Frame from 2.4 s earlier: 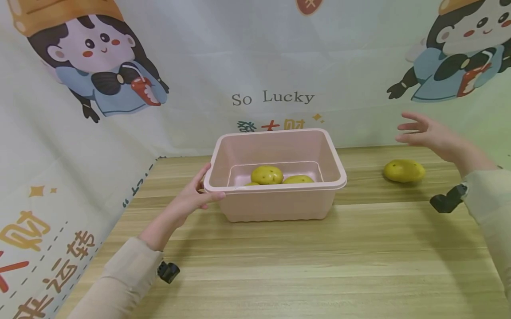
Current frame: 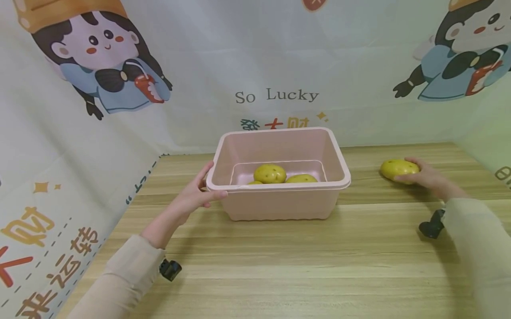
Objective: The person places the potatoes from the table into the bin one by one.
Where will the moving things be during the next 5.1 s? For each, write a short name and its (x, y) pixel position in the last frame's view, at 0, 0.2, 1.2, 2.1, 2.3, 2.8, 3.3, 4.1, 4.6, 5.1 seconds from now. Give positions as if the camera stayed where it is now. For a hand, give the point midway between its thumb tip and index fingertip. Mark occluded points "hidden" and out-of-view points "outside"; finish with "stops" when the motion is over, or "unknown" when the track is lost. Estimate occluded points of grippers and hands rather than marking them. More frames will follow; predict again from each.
yellow potato: (399, 169) (398, 170) (395, 167) (391, 153) (389, 149) (379, 136) (366, 124) (342, 118) (329, 117) (320, 114)
right hand: (385, 166) (383, 166) (378, 165) (372, 153) (370, 147) (362, 136) (351, 125) (328, 118) (316, 117) (306, 114)

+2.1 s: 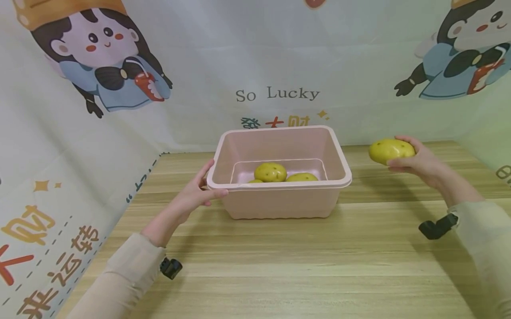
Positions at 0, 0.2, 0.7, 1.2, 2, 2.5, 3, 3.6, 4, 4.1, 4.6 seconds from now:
yellow potato: (392, 152) (390, 148) (380, 135) (368, 123) (343, 116) (330, 115) (321, 113) (311, 113) (304, 116) (302, 118) (294, 167)
right hand: (373, 151) (371, 146) (363, 135) (352, 123) (329, 117) (317, 115) (307, 113) (298, 111) (293, 114) (292, 115) unknown

